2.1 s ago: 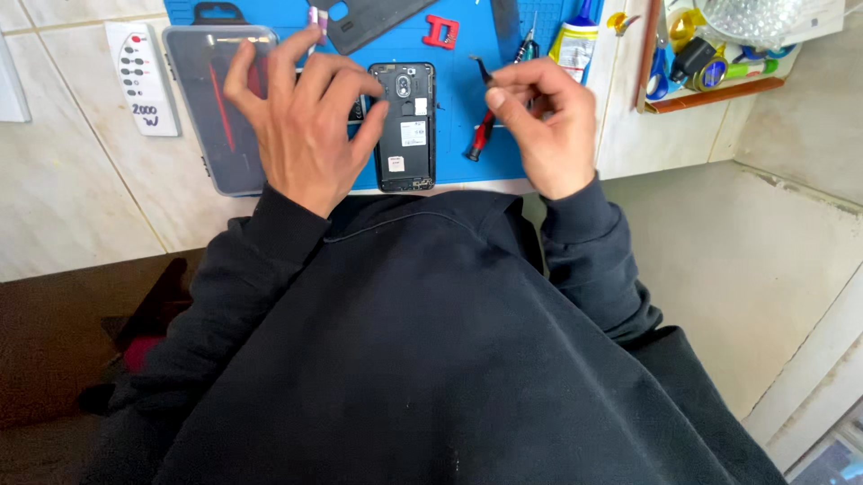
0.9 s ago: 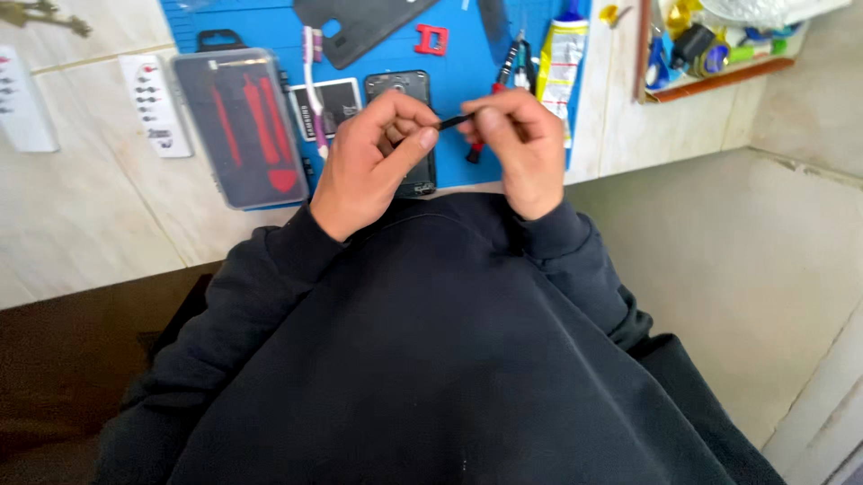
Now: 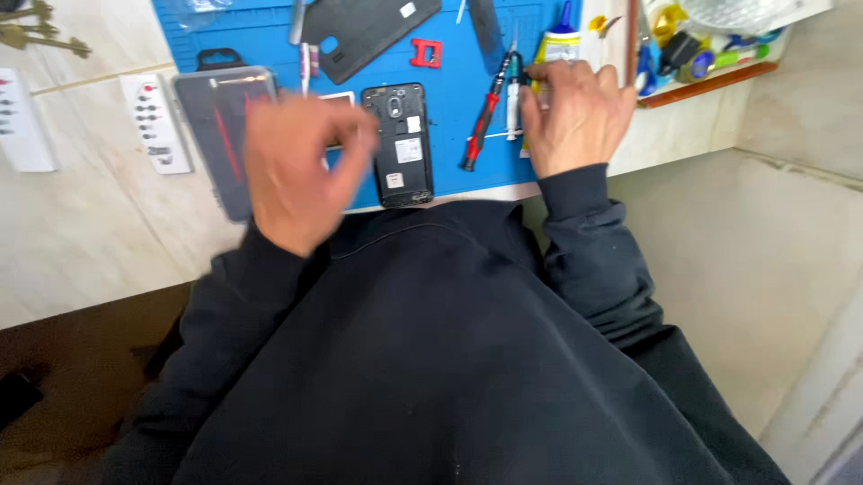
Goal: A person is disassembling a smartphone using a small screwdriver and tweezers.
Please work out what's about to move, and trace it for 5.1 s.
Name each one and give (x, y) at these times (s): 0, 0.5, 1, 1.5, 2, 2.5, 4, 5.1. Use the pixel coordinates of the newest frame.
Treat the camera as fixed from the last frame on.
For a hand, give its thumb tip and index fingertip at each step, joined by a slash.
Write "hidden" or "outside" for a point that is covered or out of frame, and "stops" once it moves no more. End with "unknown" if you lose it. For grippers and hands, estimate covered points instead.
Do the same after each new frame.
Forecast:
black curved tweezers: (531, 84) (523, 91) (452, 129) (430, 90) (438, 85) (441, 78) (432, 169) (435, 164)
red and black precision screwdriver: (488, 109) (488, 109) (488, 109) (488, 109) (510, 98) (512, 97) (677, 158) (665, 150)
left hand: (352, 122)/(365, 137) (420, 157)/(421, 159) (456, 145)/(456, 119) (439, 83)/(429, 83) (443, 78)/(434, 75) (445, 69)/(434, 80) (397, 147)/(417, 152) (410, 144)/(421, 150)
right hand: (527, 84)/(535, 75) (520, 81)/(534, 87) (482, 120)/(487, 108) (449, 141)/(467, 130) (454, 144)/(476, 132) (455, 142)/(478, 131) (741, 186)/(711, 142) (723, 172)/(700, 134)

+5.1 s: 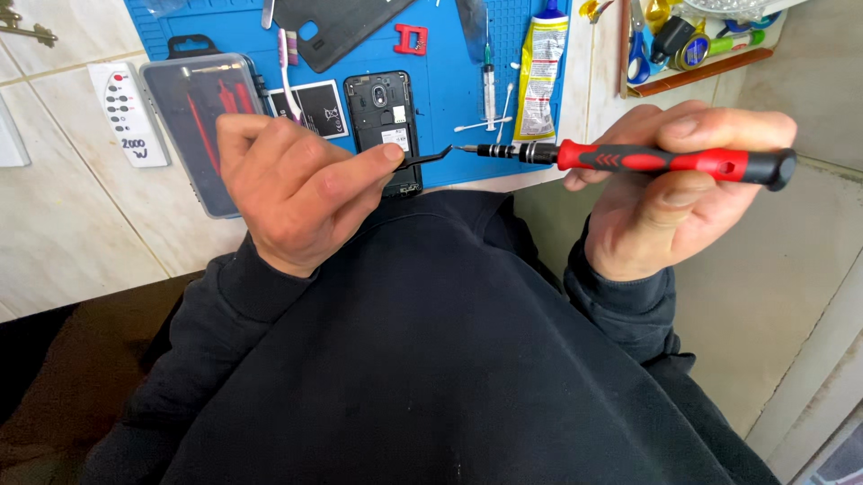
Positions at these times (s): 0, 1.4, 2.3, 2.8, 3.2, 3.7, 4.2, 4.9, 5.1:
black curved tweezers: (409, 162) (332, 121) (350, 118) (362, 119) (387, 137) (395, 138) (402, 141) (423, 147) (426, 149)
red and black precision screwdriver: (627, 158) (592, 108) (514, 101) (560, 98) (602, 127) (600, 133) (601, 135) (612, 146) (608, 159)
left hand: (382, 141)/(393, 148) (338, 109)/(345, 105) (355, 111)/(363, 109) (368, 117)/(372, 110) (401, 137)/(399, 125) (401, 135)/(400, 131) (398, 131)/(400, 135) (408, 125)/(407, 137) (400, 125)/(410, 143)
right hand: (695, 175)/(676, 133) (621, 115)/(623, 95) (526, 108)/(532, 95) (608, 104)/(600, 94) (677, 140)/(653, 118) (669, 139)/(647, 121) (671, 139)/(648, 122) (684, 155)/(665, 130) (666, 171)/(657, 140)

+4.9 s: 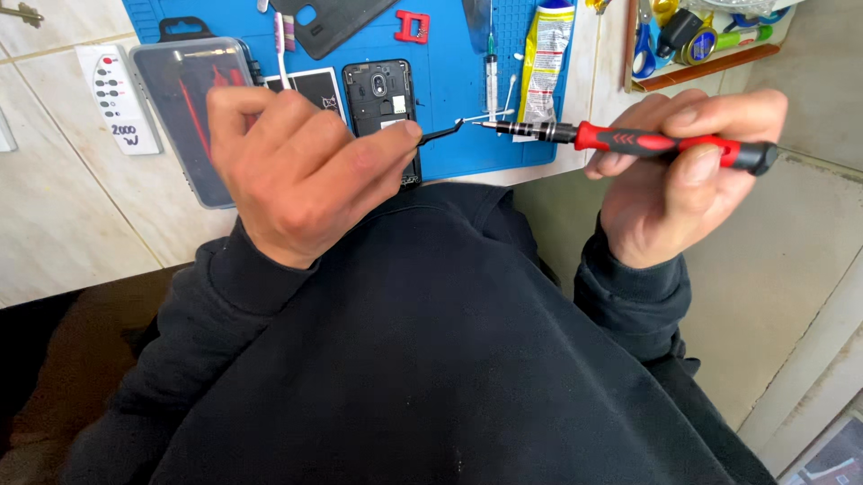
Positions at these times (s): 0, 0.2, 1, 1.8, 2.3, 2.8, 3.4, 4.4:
black curved tweezers: (426, 137) (429, 140) (375, 107) (373, 90) (385, 60) (391, 54) (366, 54) (369, 45)
red and black precision screwdriver: (623, 140) (618, 154) (603, 104) (519, 93) (507, 90) (507, 90) (507, 92) (483, 94)
left hand: (411, 115)/(409, 127) (403, 114)/(413, 133) (379, 97)/(380, 100) (376, 84)/(374, 80) (392, 57)/(385, 50) (390, 44)/(384, 49) (373, 48)/(373, 57) (373, 43)/(367, 38)
right hand: (700, 152)/(679, 125) (681, 168)/(670, 135) (634, 121)/(637, 107) (507, 128)/(512, 109) (484, 138)/(498, 106) (486, 136)/(498, 105) (486, 136)/(499, 104) (487, 117)/(491, 96)

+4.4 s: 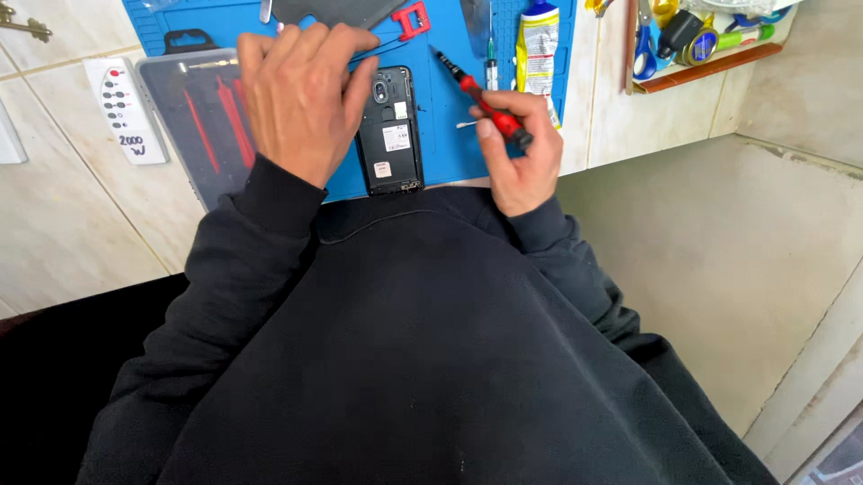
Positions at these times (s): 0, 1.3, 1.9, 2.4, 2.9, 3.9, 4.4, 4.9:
black curved tweezers: (369, 53) (413, 109) (418, 122) stops
red and black precision screwdriver: (483, 98) (580, 122) (582, 121) (580, 119) (582, 119) (592, 122) (601, 148) (596, 148)
left hand: (373, 50)/(367, 45) (397, 85)/(404, 88) (394, 89)/(414, 103) (393, 91)/(410, 103) (396, 97)/(407, 110) (405, 117)/(404, 110) (404, 110)/(407, 112) (408, 108)/(408, 111)
right hand: (487, 121)/(492, 100) (645, 117)/(609, 114) (649, 112)/(613, 112) (649, 111)/(612, 110) (652, 111)/(613, 110) (669, 117)/(629, 115) (661, 160)/(637, 137) (651, 158)/(632, 135)

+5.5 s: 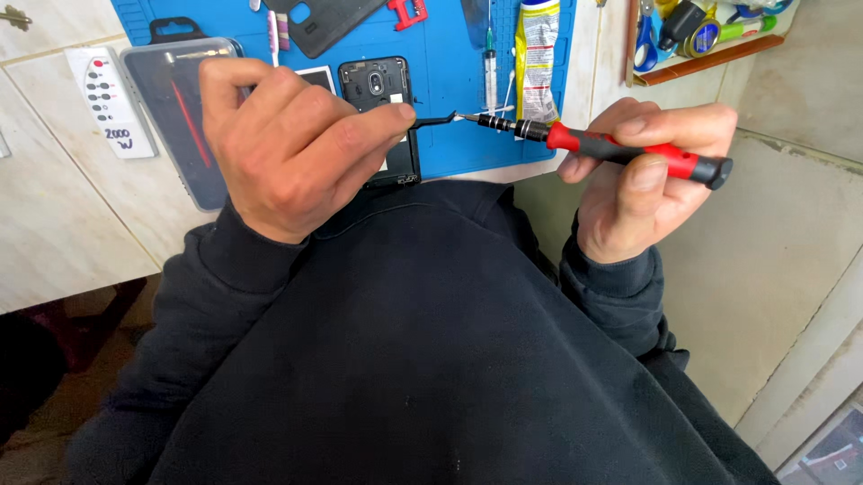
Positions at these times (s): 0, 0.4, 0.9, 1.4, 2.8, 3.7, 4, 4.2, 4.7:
black curved tweezers: (417, 123) (413, 113) (325, 80) (354, 148) (387, 135) (387, 135) (389, 132) stops
red and black precision screwdriver: (595, 144) (587, 139) (533, 91) (505, 82) (468, 97) (461, 95) (485, 80) (487, 78) (480, 97)
left hand: (401, 102)/(408, 107) (401, 89)/(401, 96) (318, 67)/(316, 68) (358, 138)/(338, 143) (390, 128)/(373, 119) (390, 128)/(371, 121) (389, 125)/(372, 121) stops
right hand: (648, 162)/(632, 132) (642, 159)/(625, 129) (566, 106)/(574, 81) (527, 104)/(547, 88) (480, 113)/(492, 100) (470, 108)/(482, 91) (500, 88)/(518, 77) (511, 90)/(521, 78) (503, 112)/(514, 104)

